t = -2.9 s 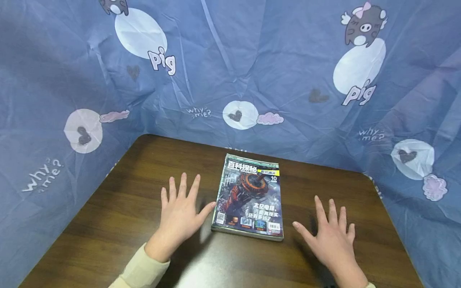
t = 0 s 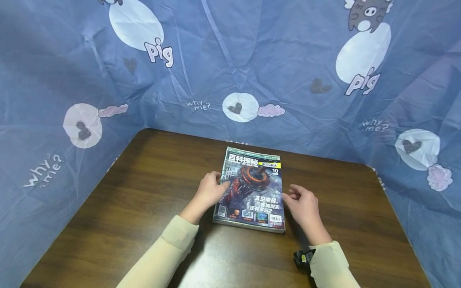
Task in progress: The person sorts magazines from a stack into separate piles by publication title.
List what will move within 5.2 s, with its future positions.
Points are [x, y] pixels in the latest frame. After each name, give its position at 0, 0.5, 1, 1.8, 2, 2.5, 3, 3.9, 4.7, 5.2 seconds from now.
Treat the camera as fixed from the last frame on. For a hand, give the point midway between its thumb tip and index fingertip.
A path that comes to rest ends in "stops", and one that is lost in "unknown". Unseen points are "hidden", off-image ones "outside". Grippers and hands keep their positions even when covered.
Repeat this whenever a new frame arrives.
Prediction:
dark blue science magazine with orange space elevator cover: [251, 188] [251, 188] [251, 188] [254, 189] [255, 189] [254, 187] [243, 180] [207, 168] [182, 162] [175, 157]
left hand: [223, 177] [224, 177] [224, 177] [226, 182] [226, 183] [224, 182] [213, 175] [179, 167] [156, 161] [151, 157]
right hand: [282, 187] [277, 189] [275, 193] [276, 191] [276, 192] [275, 192] [266, 185] [233, 173] [208, 167] [200, 163]

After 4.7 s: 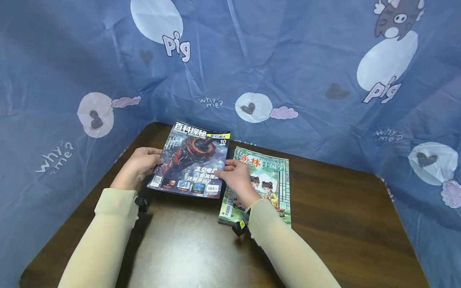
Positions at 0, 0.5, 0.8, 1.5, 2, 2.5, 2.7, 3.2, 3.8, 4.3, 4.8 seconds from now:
dark blue science magazine with orange space elevator cover: [192, 159] [185, 153] [182, 152] [181, 151] [180, 154] stops
left hand: [165, 156] [160, 152] [158, 151] [157, 149] [154, 150] [153, 154] [153, 154] [154, 153] [176, 146] [200, 145] [215, 148]
right hand: [218, 166] [209, 161] [207, 161] [204, 160] [201, 163] [201, 164] [200, 166] [201, 169] [204, 161] [216, 155] [232, 153]

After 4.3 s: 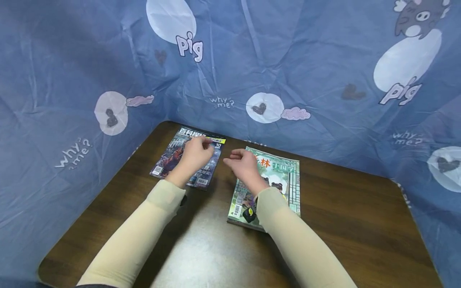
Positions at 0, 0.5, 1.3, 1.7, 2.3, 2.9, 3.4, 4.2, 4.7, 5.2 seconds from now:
left hand: [211, 144] [225, 148] [232, 155] [234, 159] [231, 168] [232, 173] [231, 173] [234, 172] stops
right hand: [225, 155] [242, 153] [275, 162] [290, 170] [301, 180] [303, 186] [301, 188] [300, 189] [297, 188] [294, 190]

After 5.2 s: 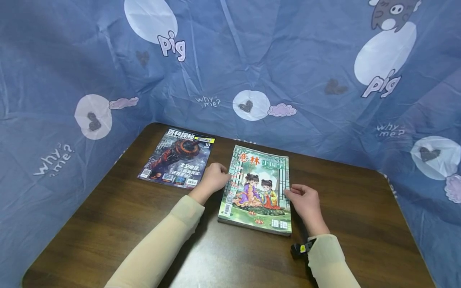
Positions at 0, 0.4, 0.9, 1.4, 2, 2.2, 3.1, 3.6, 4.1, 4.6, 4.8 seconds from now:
green magazine with two cartoon girls on the cover: [257, 188] [257, 188] [257, 188] [258, 187] [259, 187] [259, 187] [262, 186] [271, 185] [285, 186] [299, 189] [304, 191]
left hand: [226, 171] [228, 173] [229, 175] [230, 176] [233, 175] [233, 175] [235, 175] [242, 174] [253, 175] [267, 177] [270, 177]
right hand: [283, 186] [282, 186] [282, 186] [282, 187] [281, 187] [281, 187] [284, 188] [290, 189] [302, 192] [316, 195] [321, 196]

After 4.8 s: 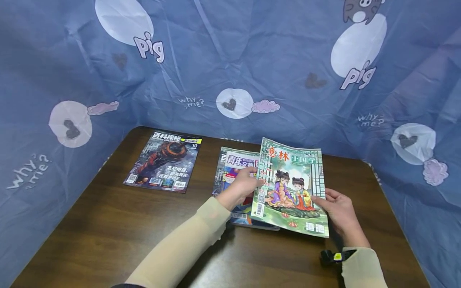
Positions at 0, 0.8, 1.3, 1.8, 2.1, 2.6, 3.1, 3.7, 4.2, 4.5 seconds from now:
green magazine with two cartoon girls on the cover: [291, 186] [313, 188] [325, 189] [333, 188] [335, 188] [338, 187] [337, 189] stops
left hand: [258, 174] [279, 179] [289, 180] [296, 180] [299, 181] [303, 184] unknown
right hand: [308, 189] [328, 191] [338, 191] [347, 190] [348, 190] [352, 190] [353, 190] [352, 191] stops

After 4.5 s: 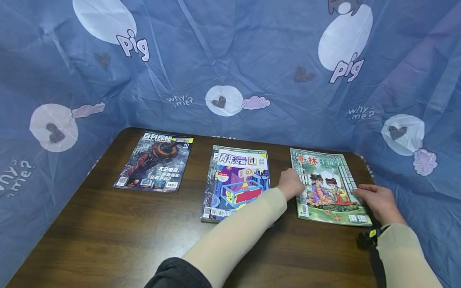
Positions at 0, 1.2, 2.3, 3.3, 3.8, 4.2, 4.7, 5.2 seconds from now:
left hand: [293, 185] [280, 171] [218, 165] [205, 172] [205, 167] [208, 162] [213, 155] [215, 155]
right hand: [348, 187] [331, 169] [297, 167] [278, 175] [274, 180] [271, 184] [270, 191] [273, 195]

